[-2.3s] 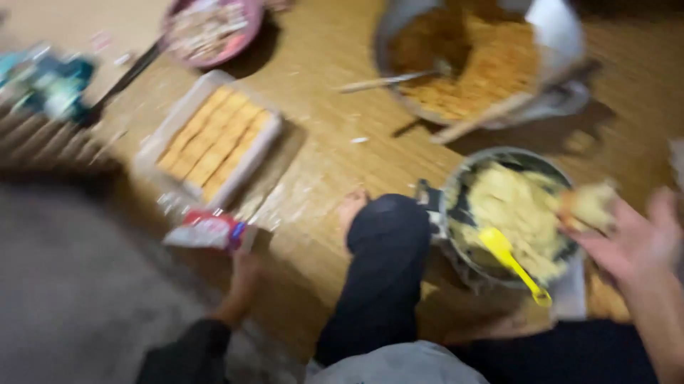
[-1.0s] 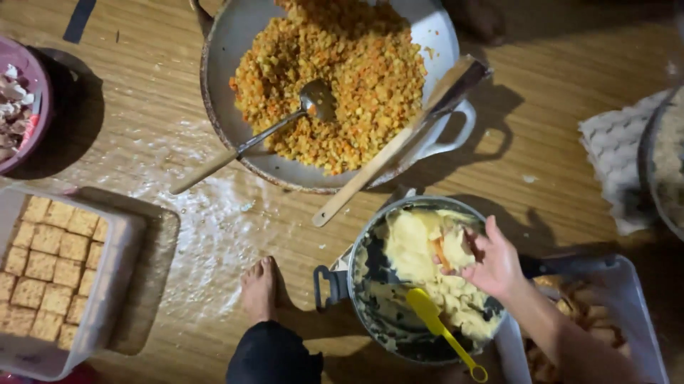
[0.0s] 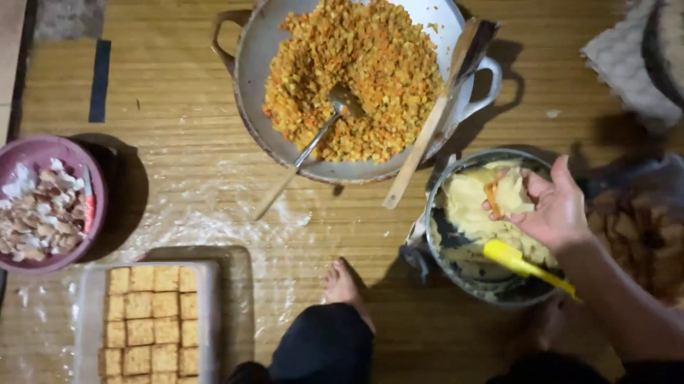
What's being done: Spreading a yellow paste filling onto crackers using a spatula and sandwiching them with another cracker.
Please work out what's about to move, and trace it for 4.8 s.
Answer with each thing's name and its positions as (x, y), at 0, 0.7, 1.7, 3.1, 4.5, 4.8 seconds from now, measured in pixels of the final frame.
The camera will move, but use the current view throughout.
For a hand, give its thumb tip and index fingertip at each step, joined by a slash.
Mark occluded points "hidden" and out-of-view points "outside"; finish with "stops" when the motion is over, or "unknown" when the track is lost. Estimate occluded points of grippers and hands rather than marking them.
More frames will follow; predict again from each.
cracker spread with yellow paste: (509, 194) (449, 366) (359, 349) (281, 279) (314, 270) (312, 268)
black saucepan of yellow paste: (502, 226) (502, 226) (502, 226) (498, 220) (438, 268) (438, 268)
plastic tub of loose crackers: (636, 240) (636, 240) (636, 240) (636, 240) (622, 313) (583, 341)
egg carton piece used as a trivet: (418, 235) (418, 235) (418, 235) (411, 251) hidden hidden
left hand: (339, 265)/(340, 267) outside (335, 314)/(366, 324) (247, 270)/(276, 262) (284, 263)/(314, 261) (282, 264)/(307, 257)
right hand: (563, 157)/(503, 171) outside/(441, 303) (396, 332)/(348, 338) (411, 270)/(415, 270) (548, 335)/(546, 314) (475, 349)/(498, 318)

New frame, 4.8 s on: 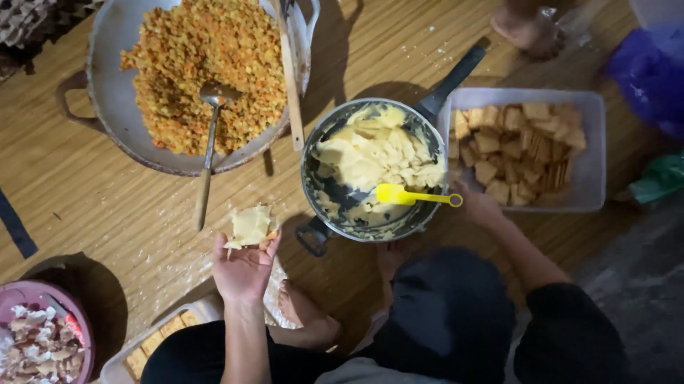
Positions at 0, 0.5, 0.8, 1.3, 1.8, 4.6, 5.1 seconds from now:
cracker spread with yellow paste: (251, 226) (235, 239) (224, 237) (209, 249) (282, 212) (405, 180) (450, 158)
black saucepan of yellow paste: (374, 171) (383, 169) (367, 173) (330, 187) (333, 192) (333, 192) (329, 181)
plastic tub of loose crackers: (522, 150) (501, 175) stops
left hand: (221, 237)/(243, 221) (204, 250)/(226, 232) (192, 248)/(206, 244) (177, 261)/(196, 248) (224, 208)/(272, 185) (301, 283)/(285, 272) (275, 270)/(281, 254)
right hand: (456, 218)/(458, 181) (438, 90)/(439, 102) (400, 82)/(406, 96) (321, 78)/(329, 66) (297, 167)/(263, 204) (411, 187)/(390, 170) (462, 144)/(438, 143)

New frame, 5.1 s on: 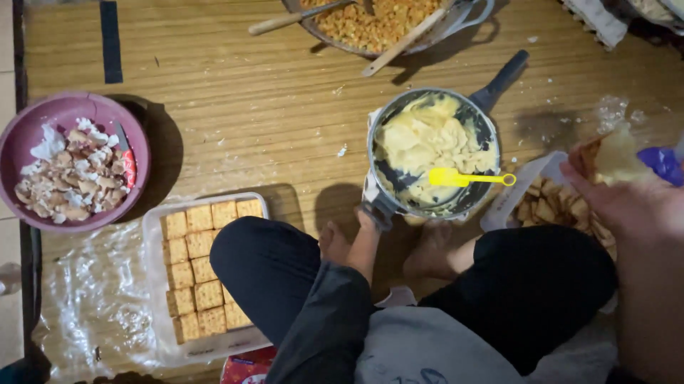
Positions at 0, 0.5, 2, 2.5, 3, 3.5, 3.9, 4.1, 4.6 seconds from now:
cracker spread with yellow paste: (615, 157) (511, 105) (373, 152) (355, 137) (347, 149) (359, 147) (329, 138) (329, 139) (348, 146)
yellow plastic spatula: (460, 178) (460, 178) (460, 178) (386, 174) (389, 172) (415, 165) (397, 184) (403, 194) (418, 208)
black saucepan of yellow paste: (434, 153) (402, 134) (384, 137) stops
left hand: (359, 200)/(366, 192) (324, 154)/(320, 150) (349, 155)/(367, 154) (331, 136)/(348, 138) (321, 144)/(340, 145) (333, 145)/(346, 141) (304, 141)/(322, 136) (304, 143)/(323, 138) (323, 147)/(340, 144)
right hand: (630, 150)/(616, 140) (581, 83)/(515, 96) (452, 132)/(394, 137) (397, 188)/(404, 182) (401, 188)/(403, 182) (416, 172)/(413, 168) (414, 203)/(409, 189) (418, 211)/(411, 200) (444, 231)/(439, 218)

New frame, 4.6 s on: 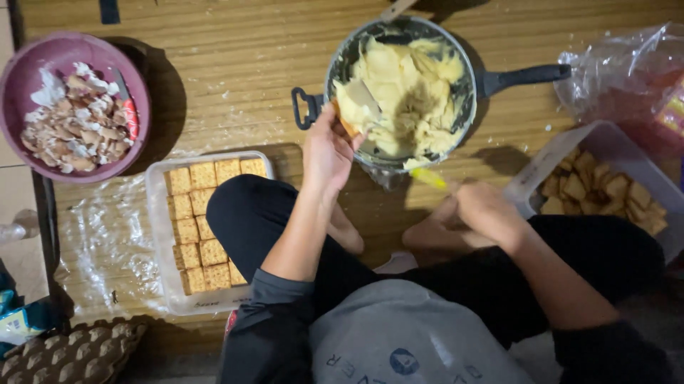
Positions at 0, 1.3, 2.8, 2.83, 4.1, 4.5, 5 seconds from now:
cracker spread with yellow paste: (356, 106) (353, 104) (372, 110) (376, 111) (386, 114) (400, 114) (399, 120)
yellow plastic spatula: (432, 179) (405, 142) (433, 135) (437, 142) stops
left hand: (327, 106)/(347, 103) (329, 107)/(344, 105) (349, 99)/(366, 94) (352, 99)/(369, 95) (361, 104)/(376, 105) (372, 101)/(389, 104) (377, 106)/(394, 107)
right hand: (457, 207)/(454, 191) (429, 170)/(420, 153) (467, 144)/(463, 128) (489, 136)/(483, 123) (485, 149)/(481, 156) (493, 144)/(501, 148) (539, 105)/(534, 82)

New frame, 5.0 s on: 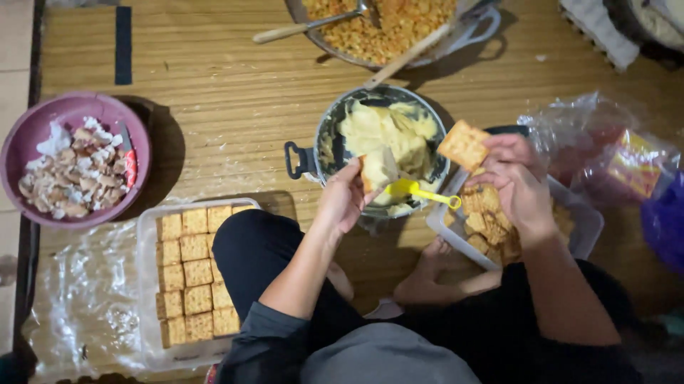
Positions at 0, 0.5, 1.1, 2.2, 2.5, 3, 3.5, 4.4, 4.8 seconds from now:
cracker spread with yellow paste: (377, 171) (364, 171) (378, 169) (388, 171) (387, 173) (390, 173) (358, 164) (365, 157) (364, 154)
plain square cracker: (465, 146) (392, 166) (390, 171) (391, 179) (389, 180) (392, 180) (361, 170) (371, 162) (368, 160)
yellow plastic spatula: (414, 191) (414, 191) (414, 191) hidden hidden hidden (403, 187) (421, 165) (420, 166)
left hand: (357, 159)/(372, 160) (338, 157)/(362, 161) (394, 186)/(380, 157) (397, 185)/(385, 163) (397, 182)/(387, 164) (397, 184)/(387, 169) (364, 168)/(357, 162) (379, 167)/(360, 146) (380, 163)/(368, 149)
right hand: (492, 160)/(488, 141) (404, 167)/(409, 143) (398, 177)/(405, 165) (395, 190)/(403, 168) (392, 189)/(400, 168) (395, 187)/(402, 172) (412, 182)/(415, 171) (432, 186)/(428, 176) (426, 176)/(424, 188)

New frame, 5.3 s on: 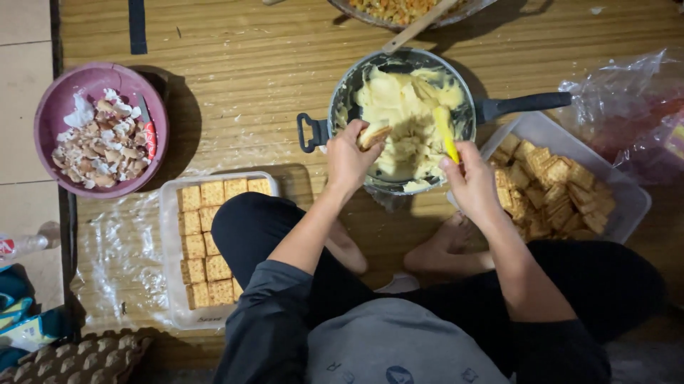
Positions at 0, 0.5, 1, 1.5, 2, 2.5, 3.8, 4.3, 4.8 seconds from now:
cracker spread with yellow paste: (373, 134) (380, 129) (367, 136) (378, 139) (379, 149) (388, 146) (385, 145) (390, 147) (371, 137)
plain square cracker: (377, 139) (382, 136) (361, 132) (380, 144) (380, 154) (390, 151) (388, 151) (392, 152) (372, 144)
yellow plastic spatula: (447, 139) (443, 140) (440, 141) (422, 146) (406, 147) (426, 140) (424, 143) (429, 143) (465, 159)
left hand: (383, 146)/(371, 129) (389, 141)/(377, 121) (369, 122)/(365, 125) (386, 149)/(375, 131) (384, 156)/(383, 135) (390, 156)/(390, 140) (396, 157)/(387, 138) (399, 158)/(390, 141) (395, 150)/(380, 129)
right hand: (447, 161)/(452, 148) (444, 151)/(442, 164) (439, 154)/(440, 165) (426, 154)/(435, 161) (411, 154)/(423, 161) (431, 148)/(441, 156) (425, 149)/(436, 160) (431, 149)/(442, 159) (472, 161)/(471, 172)

